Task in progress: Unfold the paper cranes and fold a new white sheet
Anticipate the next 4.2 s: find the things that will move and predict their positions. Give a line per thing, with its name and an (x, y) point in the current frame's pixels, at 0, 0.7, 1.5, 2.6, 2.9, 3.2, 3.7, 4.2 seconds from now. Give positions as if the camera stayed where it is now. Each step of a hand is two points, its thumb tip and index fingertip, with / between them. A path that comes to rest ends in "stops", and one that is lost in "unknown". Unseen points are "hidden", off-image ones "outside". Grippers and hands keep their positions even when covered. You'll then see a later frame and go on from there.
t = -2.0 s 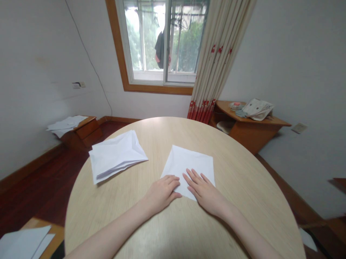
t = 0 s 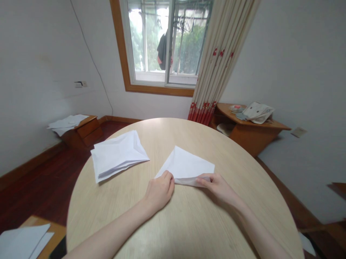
white square paper sheet: (185, 168) (187, 172) (183, 174) (182, 178) (182, 178) (181, 177) (180, 179) (178, 177)
left hand: (172, 180)/(172, 182) (174, 181)/(171, 183) (179, 188)/(175, 188) (180, 198)/(187, 192) (182, 201)/(187, 191) (182, 202)/(186, 191) (183, 203)/(185, 191) (182, 197)/(183, 189)
right hand: (195, 178)/(197, 187) (201, 166)/(204, 178) (193, 175)/(188, 170) (193, 183)/(188, 183) (190, 181)/(187, 183) (192, 183)/(187, 183) (189, 182)/(184, 182) (189, 180)/(186, 163)

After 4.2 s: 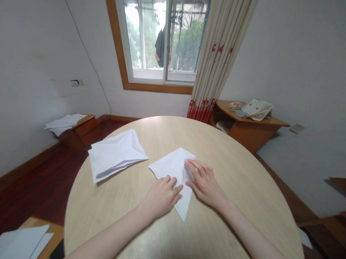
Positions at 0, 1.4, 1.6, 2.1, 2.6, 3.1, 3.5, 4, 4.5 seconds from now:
left hand: (181, 196)/(182, 188) (178, 191)/(182, 185) (178, 192)/(182, 185) (179, 191)/(182, 185) (178, 191)/(182, 186) (178, 191)/(182, 186) (178, 190)/(181, 186) (177, 189)/(181, 186) (179, 196)/(179, 186)
right hand: (189, 178)/(185, 161) (192, 181)/(195, 188) (192, 184)/(194, 190) (191, 193)/(196, 200) (193, 204)/(195, 210) (192, 216)/(197, 216) (193, 219)/(197, 218) (185, 191)/(191, 201) (190, 181)/(181, 173)

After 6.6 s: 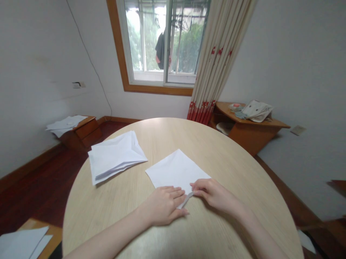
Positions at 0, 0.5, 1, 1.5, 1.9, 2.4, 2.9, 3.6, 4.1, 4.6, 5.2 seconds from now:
white square paper sheet: (177, 178) (176, 180) (172, 185) (167, 194) (165, 197) (164, 200) (164, 201) (162, 214) stops
left hand: (189, 214)/(188, 197) (183, 196)/(177, 207) (181, 197)/(181, 192) (176, 183)/(187, 204) (185, 199)/(184, 207) (182, 212)/(183, 209) (176, 207)/(185, 204) (178, 211)/(184, 209) (178, 211)/(184, 210) (178, 210)/(182, 205) (180, 200)/(175, 202)
right hand: (193, 190)/(192, 197) (192, 184)/(194, 189) (192, 183)/(195, 189) (189, 194)/(192, 198) (188, 200)/(189, 198) (188, 195)/(192, 201) (188, 196)/(192, 200) (189, 200)/(191, 203) (189, 198)/(191, 203) (187, 194)/(185, 196) (186, 186)/(187, 188)

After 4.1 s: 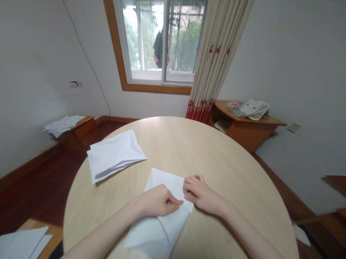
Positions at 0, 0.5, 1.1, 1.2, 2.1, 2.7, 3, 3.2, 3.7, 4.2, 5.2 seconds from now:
left hand: (177, 207)/(183, 206) (177, 206)/(181, 201) (179, 196)/(174, 198) (179, 195)/(173, 200) (180, 194)/(170, 203) (179, 194)/(170, 202) (180, 193)/(169, 203) (180, 193)/(169, 204) (181, 193)/(169, 204) (180, 192)/(169, 203) (171, 182)/(171, 185)
right hand: (188, 194)/(189, 199) (186, 191)/(184, 192) (184, 183)/(186, 185) (185, 189)/(193, 198) (188, 187)/(195, 197) (189, 176)/(193, 183) (188, 173)/(193, 181) (188, 170)/(193, 179) (189, 168)/(192, 176) (189, 168)/(187, 172) (183, 179)/(178, 180)

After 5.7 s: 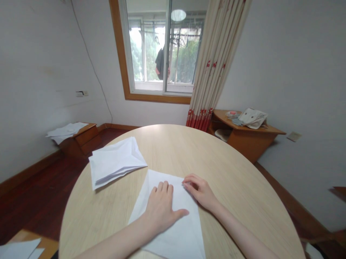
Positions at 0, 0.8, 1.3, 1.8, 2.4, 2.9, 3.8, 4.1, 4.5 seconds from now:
white square paper sheet: (168, 213) (167, 209) (169, 200) (172, 187) (179, 190) (178, 191) (178, 185) (183, 188) (184, 184)
left hand: (187, 210)/(173, 194) (189, 214)/(177, 190) (180, 203)/(174, 182) (173, 194)/(176, 186) (177, 198)/(180, 188) (182, 203)/(178, 182) (166, 186)/(170, 180) (165, 184)/(169, 183) (175, 192)/(179, 189)
right hand: (184, 183)/(183, 187) (189, 192)/(175, 185) (194, 193)/(183, 186) (198, 195)/(187, 189) (196, 190)/(182, 179) (188, 192)/(182, 183) (187, 198)/(182, 196) (185, 203)/(178, 202) (188, 198)/(179, 193)

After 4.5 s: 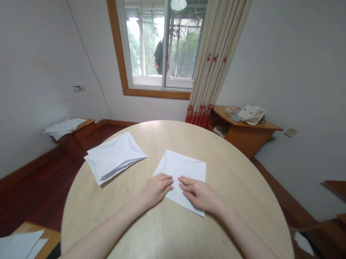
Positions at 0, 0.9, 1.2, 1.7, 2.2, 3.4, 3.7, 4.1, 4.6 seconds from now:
white square paper sheet: (181, 178) (182, 175) (181, 173) (180, 170) (179, 171) (178, 173) (177, 176) stops
left hand: (172, 186)/(176, 183) (176, 192)/(174, 191) (174, 188)/(173, 191) (170, 182)/(168, 185) (172, 183)/(168, 184) (176, 190)/(174, 192) (176, 195)/(180, 193) (177, 200)/(182, 192) (177, 202)/(182, 191)
right hand: (185, 192)/(176, 186) (183, 191)/(176, 187) (184, 185)/(175, 188) (188, 194)/(175, 186) (187, 180)/(188, 184) (184, 178)/(181, 175) (186, 178)/(184, 179) stops

